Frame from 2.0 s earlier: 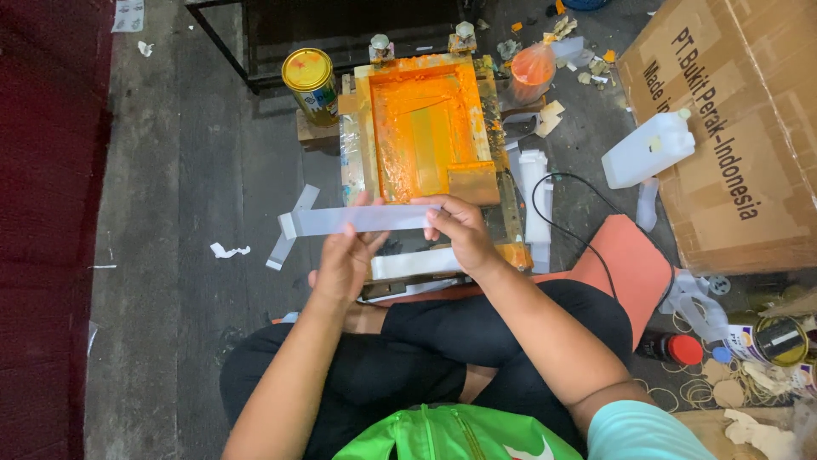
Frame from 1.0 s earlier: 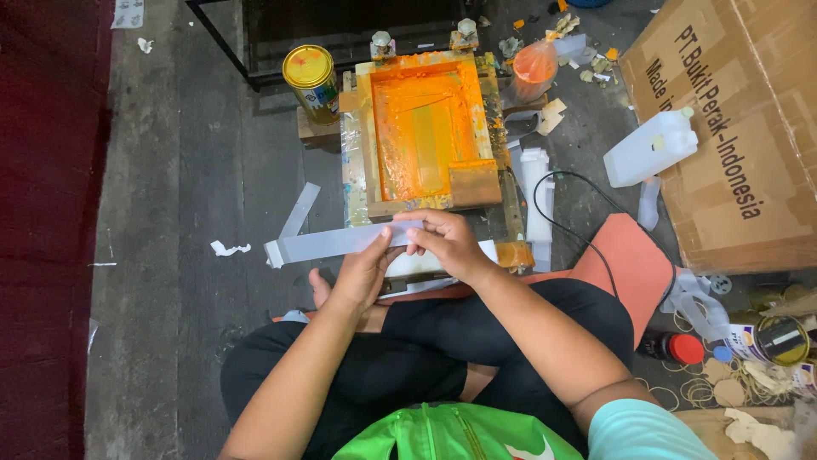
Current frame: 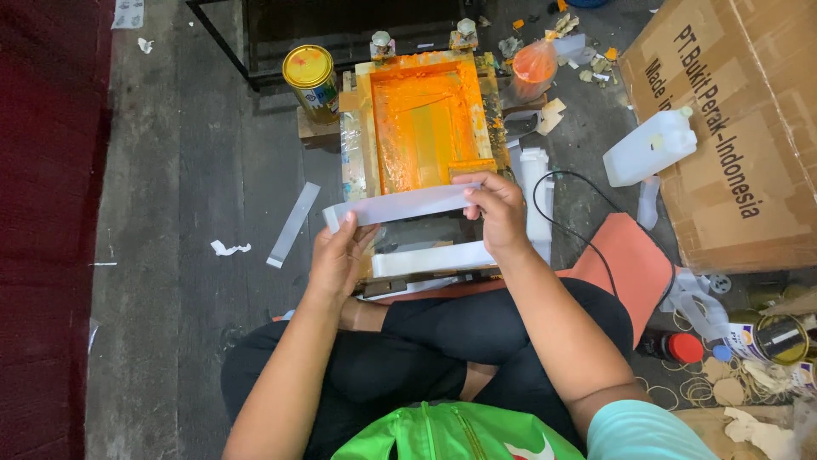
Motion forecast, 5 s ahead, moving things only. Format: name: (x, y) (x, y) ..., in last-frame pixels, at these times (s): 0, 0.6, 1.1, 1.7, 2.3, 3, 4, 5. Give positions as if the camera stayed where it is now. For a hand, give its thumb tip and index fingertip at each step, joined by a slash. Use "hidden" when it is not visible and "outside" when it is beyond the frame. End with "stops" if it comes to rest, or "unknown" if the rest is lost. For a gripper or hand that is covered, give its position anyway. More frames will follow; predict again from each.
translucent white plastic strip: (402, 204) (401, 195) (404, 197) (408, 199) (442, 218) (452, 228) (388, 217) (366, 211)
left hand: (353, 212)/(365, 210) (348, 214)/(343, 208) (335, 220)/(334, 216) (351, 217)/(341, 201) (381, 228)/(370, 218) (395, 238)/(388, 227) (331, 219)/(314, 207) (300, 207)/(295, 200)
right hand: (468, 192)/(458, 177) (468, 185)/(459, 176) (473, 191)/(460, 187) (475, 184)/(472, 160) (414, 225)/(406, 203) (403, 233)/(394, 220) (418, 219)/(410, 200) (434, 207)/(421, 193)

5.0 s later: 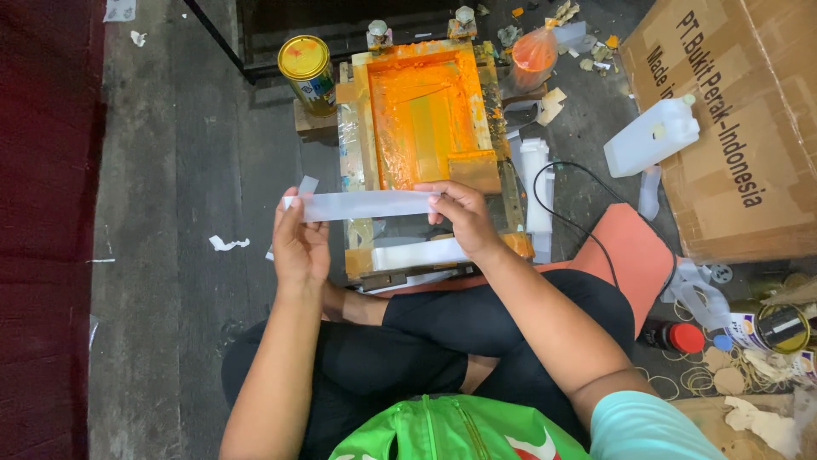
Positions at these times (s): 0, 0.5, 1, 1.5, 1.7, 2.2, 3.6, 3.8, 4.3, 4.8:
translucent white plastic strip: (364, 204) (338, 230) (347, 225) (374, 210) (384, 205) (398, 194) (286, 210) (292, 208) stops
left hand: (296, 202)/(292, 194) (386, 223)/(389, 199) (379, 215)/(380, 202) (359, 211)/(358, 197) (349, 208)/(349, 194) (339, 204)/(339, 194) (270, 240)/(274, 246) (278, 248)/(280, 245) (284, 247)/(279, 244) (285, 232)/(262, 220)
right hand: (432, 199)/(419, 186) (410, 219)/(397, 206) (417, 213)/(404, 199) (441, 195)/(430, 180) (450, 190)/(440, 176) (464, 179)/(452, 166) (300, 170)/(292, 174) (307, 173)/(298, 171) (311, 183)/(312, 178) (282, 229)/(277, 212)

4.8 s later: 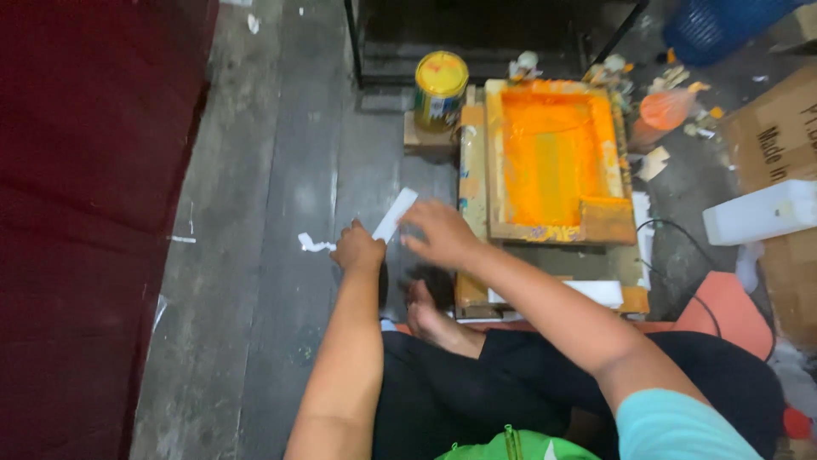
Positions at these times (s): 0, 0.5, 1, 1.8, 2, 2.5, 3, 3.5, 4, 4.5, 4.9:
translucent white plastic strip: (391, 220) (391, 224) (406, 233) stops
translucent white plastic strip: hidden hidden (558, 294) (538, 289) (540, 289) (548, 292) (553, 290) (584, 272) (574, 251) (579, 236) (604, 264)
left hand: (379, 240)/(354, 223) (380, 229)/(359, 203) (534, 321)/(532, 265) (509, 305)/(506, 278) (508, 303)/(505, 279) (514, 306)/(512, 277) (522, 303)/(519, 275) (536, 290)/(533, 248) (502, 247)/(502, 241) (493, 245)/(496, 240) (528, 263)/(531, 256)
right hand: (404, 239)/(399, 221) (591, 302)/(575, 279) (583, 301)/(571, 261) (576, 299)/(563, 272) (578, 299)/(564, 272) (585, 306)/(578, 282) (590, 301)/(582, 280) (615, 288)/(604, 260) (604, 269)/(608, 243) (622, 258)/(599, 239) (571, 282)/(557, 270)

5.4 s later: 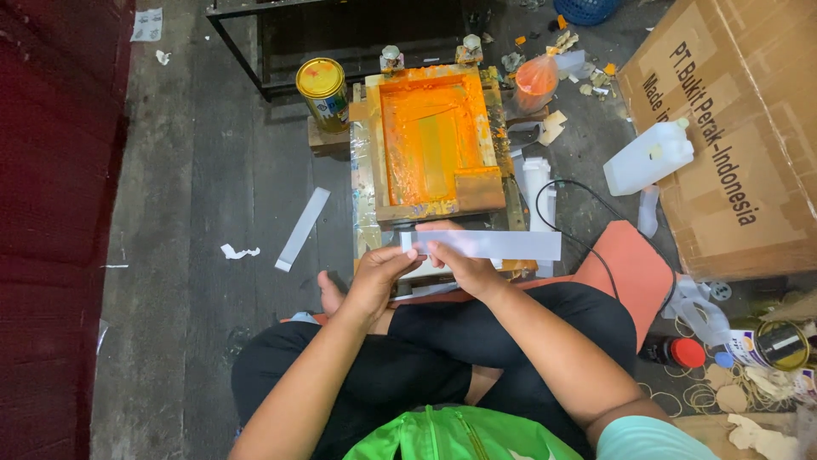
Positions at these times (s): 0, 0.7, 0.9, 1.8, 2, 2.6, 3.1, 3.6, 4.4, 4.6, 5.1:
translucent white plastic strip: (481, 244) (449, 234) (432, 230) (392, 222) (389, 223) (366, 245) (366, 248) (390, 231) (413, 216) (414, 210) (421, 212)
left hand: (417, 253)/(420, 246) (384, 237)/(388, 236) (370, 231)/(375, 233) (328, 225)/(333, 229) (326, 224)/(333, 216) (408, 247)/(411, 218) (412, 243)/(411, 233) (385, 229)/(393, 227) (354, 221)/(351, 214) (354, 222)/(350, 214) (349, 232)/(355, 219)
right hand: (432, 243)/(420, 230) (445, 232)/(436, 218) (447, 231)/(438, 217) (458, 224)/(445, 209) (456, 225)/(445, 211) (432, 247)/(420, 231) (432, 246)/(418, 231) (459, 227)/(449, 214) (480, 215)/(474, 204) (478, 213)/(470, 202) (488, 214)/(480, 205)

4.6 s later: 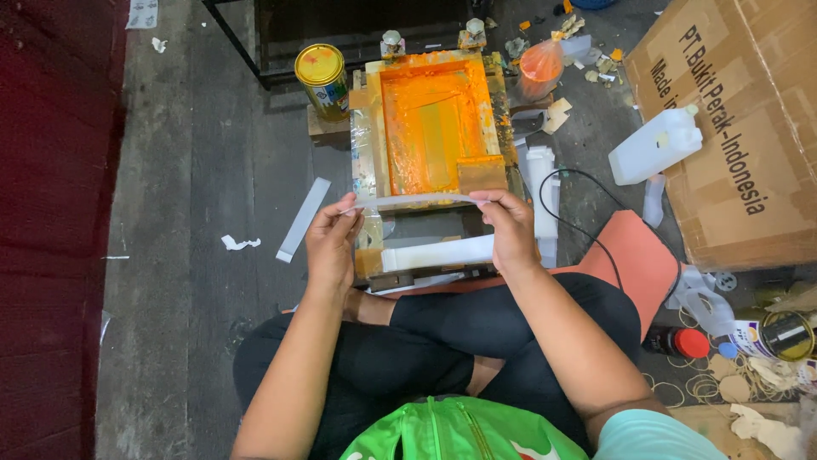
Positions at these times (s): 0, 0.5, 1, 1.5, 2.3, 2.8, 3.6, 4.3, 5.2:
translucent white plastic strip: (415, 199) (423, 201) (429, 200) (463, 221) (483, 231) (480, 230) (460, 230) (437, 230) (413, 222)
left hand: (354, 211)/(350, 204) (349, 222)/(355, 208) (349, 225)/(359, 205) (392, 231)/(395, 213) (419, 243)/(420, 228) (416, 238)/(411, 227) (399, 233)/(391, 222) (375, 228)/(367, 214) (354, 219)/(344, 209)
right hand: (480, 202)/(473, 191) (491, 203)/(483, 194) (494, 201)/(499, 162) (449, 229)/(440, 198) (436, 236)/(426, 219) (436, 237)/(427, 221) (444, 229)/(429, 216) (447, 229)/(430, 213) (455, 223)/(434, 209)

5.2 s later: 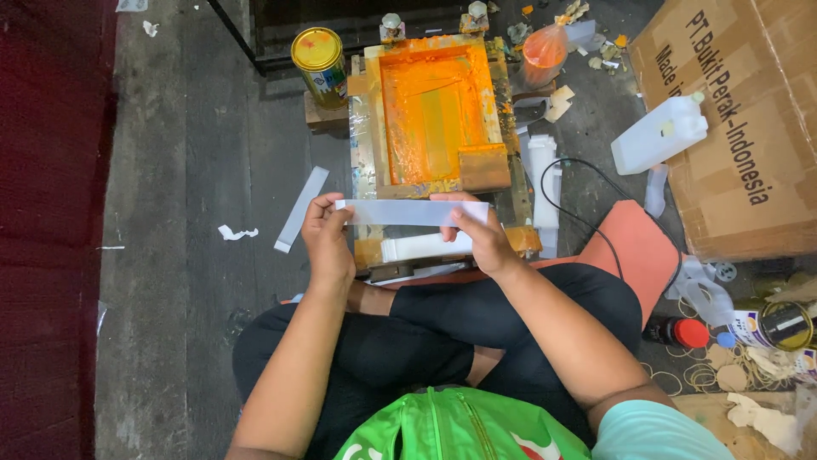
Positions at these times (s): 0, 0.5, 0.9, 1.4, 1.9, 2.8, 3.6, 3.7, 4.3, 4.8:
translucent white plastic strip: (412, 212) (396, 206) (395, 209) (400, 199) (386, 224) (379, 224) (398, 210) (410, 210) (423, 199) (442, 202)
left hand: (352, 210)/(342, 199) (335, 204)/(329, 192) (328, 196)/(331, 181) (314, 219)/(369, 176) (416, 232)/(412, 204) (416, 225)/(400, 207) (359, 205)/(354, 198) (361, 205)/(357, 200) (371, 210)/(365, 203) (436, 262)/(433, 238)
right hand: (455, 214)/(434, 200) (456, 208)/(440, 199) (453, 208)/(445, 194) (466, 203)/(456, 189) (434, 232)/(418, 206) (430, 239)/(415, 214) (458, 213)/(447, 190) (470, 212)/(461, 189) (483, 193)/(490, 156) (456, 138)/(452, 107)

